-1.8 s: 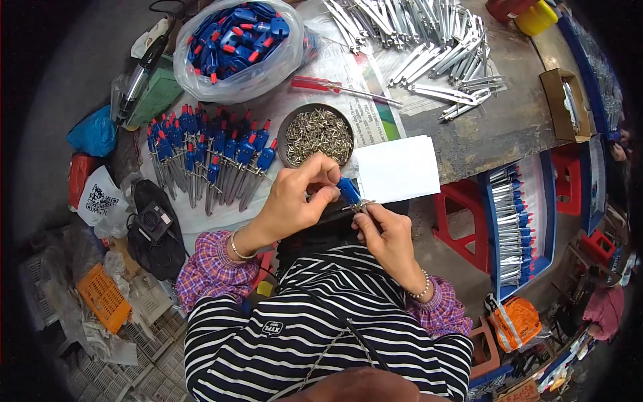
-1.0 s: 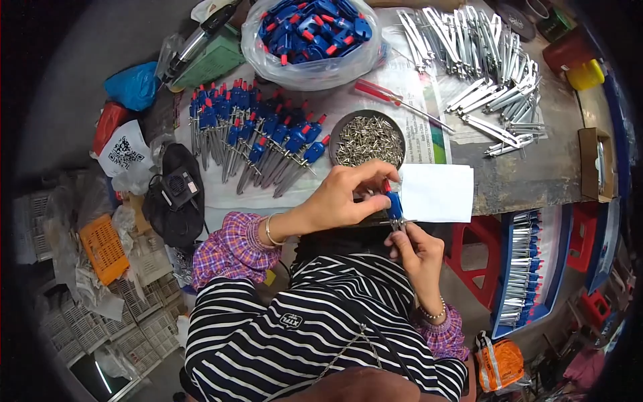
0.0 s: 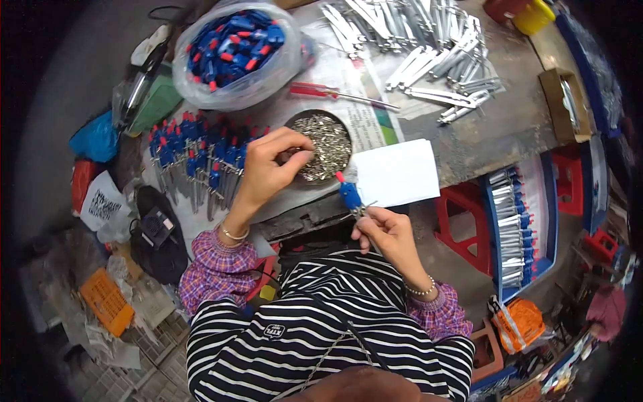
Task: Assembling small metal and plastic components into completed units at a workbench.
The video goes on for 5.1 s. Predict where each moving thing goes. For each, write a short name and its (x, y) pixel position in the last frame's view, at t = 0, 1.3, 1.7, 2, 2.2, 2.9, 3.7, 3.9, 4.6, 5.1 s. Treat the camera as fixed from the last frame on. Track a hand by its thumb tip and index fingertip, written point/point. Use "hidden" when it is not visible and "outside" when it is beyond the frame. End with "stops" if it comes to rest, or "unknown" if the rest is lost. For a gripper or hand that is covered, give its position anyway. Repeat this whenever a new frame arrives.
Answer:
metal compass with blue head and red tip: (356, 206) (359, 204) (358, 206) (357, 207) (357, 209) (356, 216) (360, 213) (360, 214) (279, 197) (247, 187)
left hand: (305, 154)/(308, 147) (339, 197)/(341, 187) (344, 200)/(343, 191) (344, 200)/(342, 192) (343, 200)/(344, 189) (345, 214)/(351, 193) (348, 207)/(356, 185) (348, 206)/(356, 187) (275, 197)/(282, 164) (253, 182)/(261, 157)
right hand: (359, 221)/(354, 226) (362, 217)/(358, 225) (360, 222)/(356, 224) (359, 223)/(356, 225) (358, 228)/(356, 220) (357, 234)/(357, 220) (363, 228)/(358, 234) (363, 229)/(357, 231) stops

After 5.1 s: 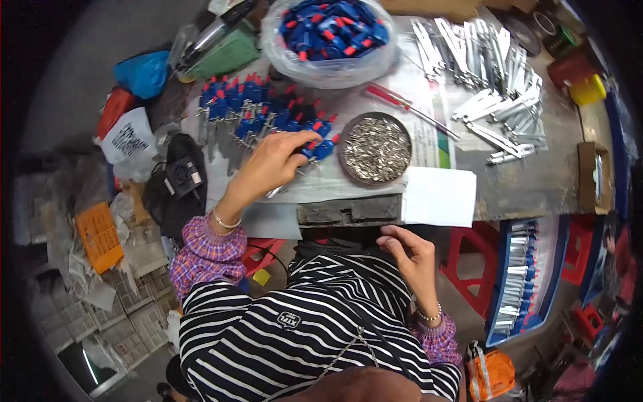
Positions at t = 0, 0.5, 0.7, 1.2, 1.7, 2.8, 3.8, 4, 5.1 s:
metal compass with blue head and red tip: (297, 166) (324, 182) (325, 179) (312, 166) hidden (317, 161) stops
left hand: (304, 163)/(320, 141) (323, 167)/(337, 155) (324, 186)/(330, 168) (316, 174)/(318, 158) (312, 166)/(311, 139) (364, 168)/(376, 159) (350, 190)/(366, 182) (345, 192)/(357, 185) (348, 193)/(356, 186)
right hand: (390, 240)/(385, 229) (392, 241)/(388, 231) (392, 241)/(387, 231) (389, 240)/(385, 231) (387, 238)/(383, 230) (393, 238)/(389, 229) (551, 121)/(552, 113) (548, 83)/(547, 79) (533, 67)/(530, 64)

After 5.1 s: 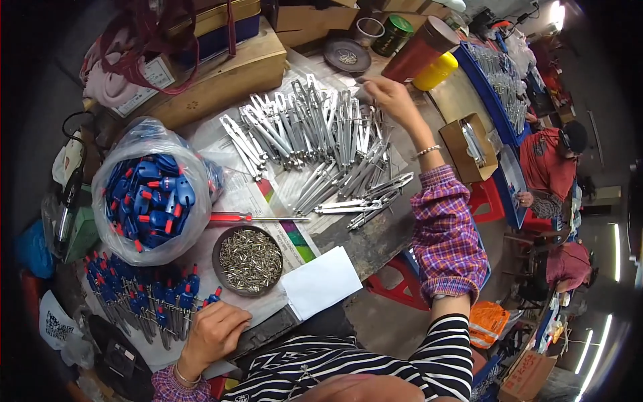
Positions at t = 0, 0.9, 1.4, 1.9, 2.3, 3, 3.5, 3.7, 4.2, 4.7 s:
bare metal compass legs with cross screw: hidden (382, 179) (386, 196) (379, 263) (317, 324) (304, 297) (301, 295) (305, 301) stops
left hand: (245, 324)/(246, 318) (265, 335)/(270, 329) (273, 341)/(277, 334) (267, 325)/(275, 315) (309, 319)/(316, 313) (294, 312)/(300, 297) (297, 309)/(302, 299) (303, 312)/(305, 304) (302, 313)/(302, 305) (306, 310)/(304, 291)
right hand: (366, 85)/(362, 81) (402, 192)/(401, 169) (403, 209)/(404, 193) (410, 266)/(411, 257) (351, 315)/(345, 315) (375, 234)/(375, 222) (335, 305)/(324, 291) (309, 323)/(302, 300) (298, 322)/(297, 305) (312, 314)/(302, 303)

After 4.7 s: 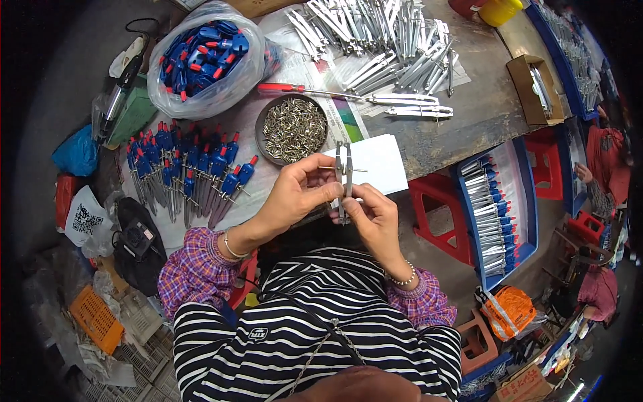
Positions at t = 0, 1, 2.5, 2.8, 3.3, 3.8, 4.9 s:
bare metal compass legs with cross screw: (344, 182) (338, 192) (335, 197) stops
left hand: (340, 189)/(343, 170) (338, 192)/(335, 178) (337, 192)/(334, 189) (335, 198)/(335, 182) (332, 197)/(330, 191) (334, 198)/(331, 182) (329, 179)/(331, 171)
right hand: (346, 201)/(338, 188) (338, 211)/(330, 195) (336, 217)/(327, 203) stops

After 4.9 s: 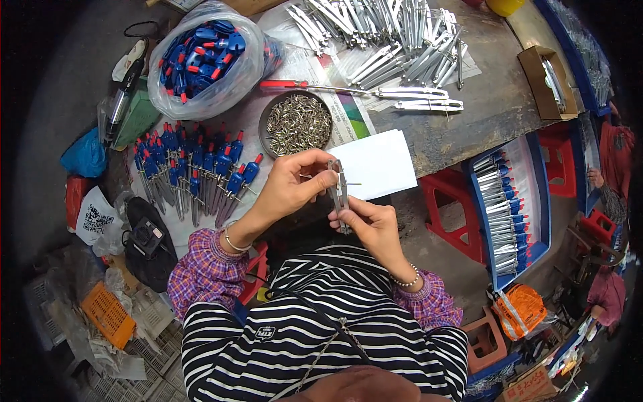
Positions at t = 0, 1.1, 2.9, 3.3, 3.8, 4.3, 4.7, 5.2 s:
bare metal compass legs with cross screw: (340, 194) (339, 212) (345, 206) (346, 214) (350, 215) (353, 219) (358, 218) (347, 210)
left hand: (335, 177)/(337, 168) (336, 185)/(344, 176) (337, 194)/(339, 184) (337, 200)/(347, 185) (341, 204)/(350, 188) (347, 206)/(352, 201) (351, 208)/(357, 202) (345, 184)/(349, 178)
right hand: (341, 212)/(334, 199) (349, 226)/(334, 228) (346, 214)/(335, 209) (344, 219)/(331, 221) (350, 218)/(339, 225) (359, 223)/(356, 231) (364, 220)/(363, 234) (345, 220)/(335, 211)

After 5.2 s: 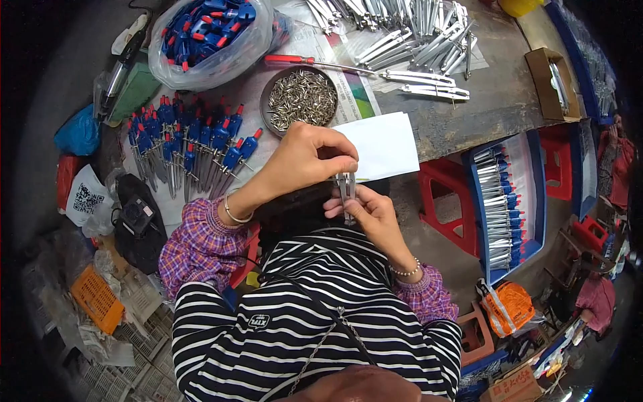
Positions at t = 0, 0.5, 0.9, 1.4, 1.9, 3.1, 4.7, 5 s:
bare metal compass legs with cross screw: (348, 191) (353, 186) (353, 184) (351, 183) (351, 183) (351, 181) (385, 177) (383, 178)
left hand: (348, 163)/(352, 158) (353, 177)/(345, 177) (355, 181)/(343, 175) (352, 186)/(345, 172) (351, 181)/(346, 172) (354, 181)/(346, 170) (326, 76)/(342, 60) (310, 68)/(331, 57)
right hand: (344, 201)/(334, 191) (347, 197)/(336, 197) (347, 197)/(336, 189) (347, 196)/(338, 191) (347, 196)/(336, 194) (349, 193)/(336, 188) (393, 190)/(397, 183) (390, 192)/(394, 183)

